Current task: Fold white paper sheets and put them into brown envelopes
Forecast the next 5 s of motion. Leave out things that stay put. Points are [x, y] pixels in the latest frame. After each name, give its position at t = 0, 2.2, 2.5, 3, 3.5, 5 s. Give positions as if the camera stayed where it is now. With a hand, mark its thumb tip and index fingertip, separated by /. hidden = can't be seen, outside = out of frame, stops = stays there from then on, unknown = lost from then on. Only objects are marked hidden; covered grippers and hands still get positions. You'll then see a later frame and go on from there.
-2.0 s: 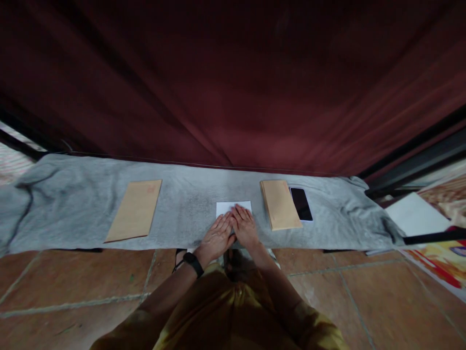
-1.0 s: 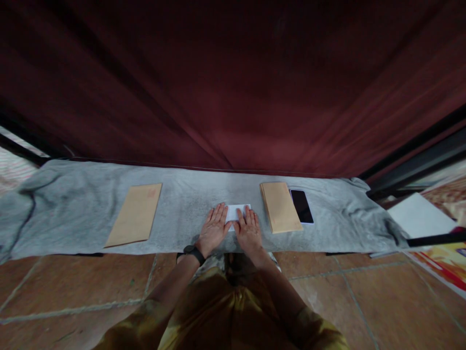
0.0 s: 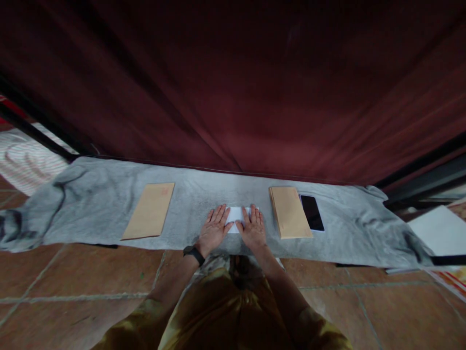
brown envelope: [150, 210] hidden [190, 211] [189, 215] stops
right hand: [238, 223]/[244, 209] [239, 223]/[244, 209] [239, 223]/[244, 209] [238, 223]/[245, 209] [238, 223]/[244, 209] [253, 225]/[254, 212]

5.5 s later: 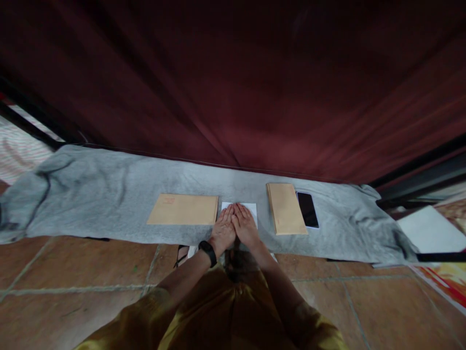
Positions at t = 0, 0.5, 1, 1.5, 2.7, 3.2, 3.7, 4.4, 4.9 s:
left hand: [232, 225]/[238, 210] [236, 231]/[236, 215] [230, 246]/[230, 226] [223, 243]/[227, 229] [202, 227]/[212, 197] [201, 227]/[211, 196] [203, 231]/[212, 203] [200, 230]/[212, 202] [201, 227]/[216, 202]
right hand: [235, 217]/[234, 206] [241, 219]/[241, 207] [242, 220]/[245, 207] unknown

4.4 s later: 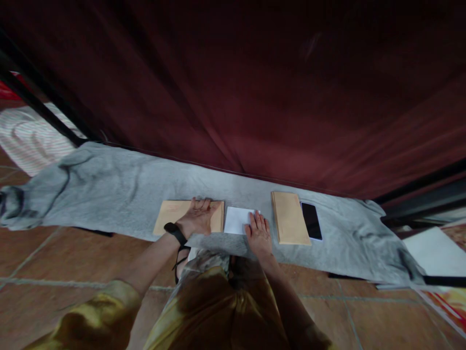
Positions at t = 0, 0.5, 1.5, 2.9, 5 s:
brown envelope: [189, 217] [190, 214] [194, 223] [203, 217] [208, 216]
right hand: [248, 227]/[251, 214] [248, 227]/[251, 214] [229, 229]/[224, 220] [225, 218]/[223, 219] unknown

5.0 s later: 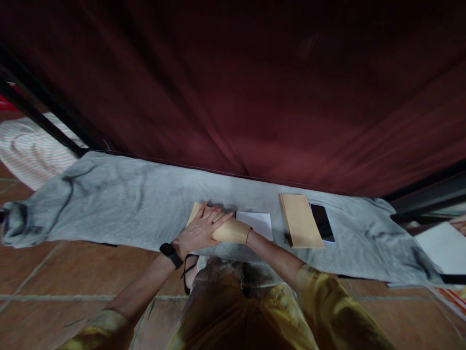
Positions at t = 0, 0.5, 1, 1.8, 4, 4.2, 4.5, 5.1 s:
brown envelope: [219, 224] [214, 226] [211, 226] [201, 227] [235, 221] [240, 213] [238, 213] [248, 212]
left hand: [219, 239]/[231, 213] [216, 240]/[228, 214] [213, 241]/[222, 212] [198, 244]/[207, 212] [230, 235]/[239, 209] [232, 226]/[224, 216] [255, 237]/[248, 239] [248, 236]/[246, 231]

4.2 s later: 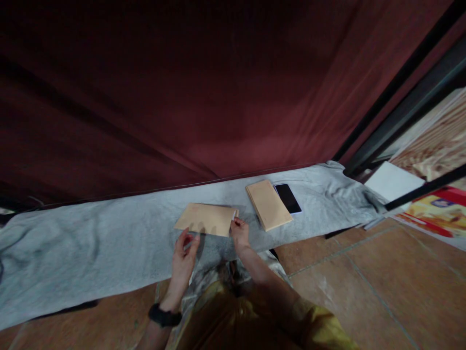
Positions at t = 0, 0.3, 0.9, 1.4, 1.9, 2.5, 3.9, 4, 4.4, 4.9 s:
brown envelope: [208, 220] [205, 220] [214, 216] stops
left hand: [197, 236]/[191, 229] [224, 237]/[219, 242] [218, 239]/[216, 234] [211, 238]/[212, 231] [218, 241]/[217, 226] [216, 240]/[219, 230] [214, 241]/[218, 234] [214, 241]/[218, 234] [214, 242]/[218, 234] [217, 243]/[219, 234]
right hand: [228, 219]/[225, 224] [228, 224]/[224, 228] [232, 229]/[231, 230] [236, 234]/[232, 234] [232, 238]/[228, 237] [234, 238]/[227, 237] [228, 235]/[227, 235] stops

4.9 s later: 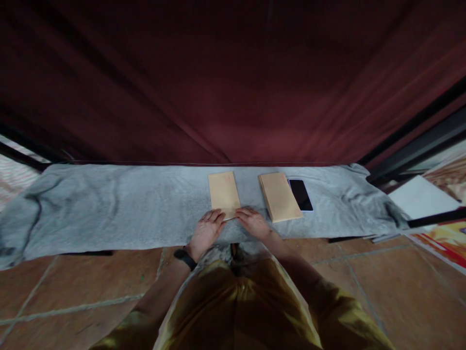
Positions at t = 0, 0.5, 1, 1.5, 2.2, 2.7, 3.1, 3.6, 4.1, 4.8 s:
brown envelope: [225, 196] [224, 196] [224, 196] [224, 197] [225, 195] [225, 195] [225, 195] [237, 184] [235, 203] [280, 189]
left hand: [224, 224]/[226, 216] [220, 217]/[223, 218] [215, 218]/[216, 221] [233, 228]/[235, 216] [221, 231]/[219, 218] [220, 222]/[218, 216] [223, 211]/[216, 205] [236, 206]/[232, 203] [233, 223]/[228, 225] [279, 212]/[273, 209]
right hand: [238, 219]/[234, 217] [237, 215]/[235, 215] [237, 214]/[236, 214] [237, 213]/[235, 214] [229, 233]/[230, 216] [233, 228]/[236, 214] [233, 224]/[235, 212] [248, 208]/[243, 212] unknown

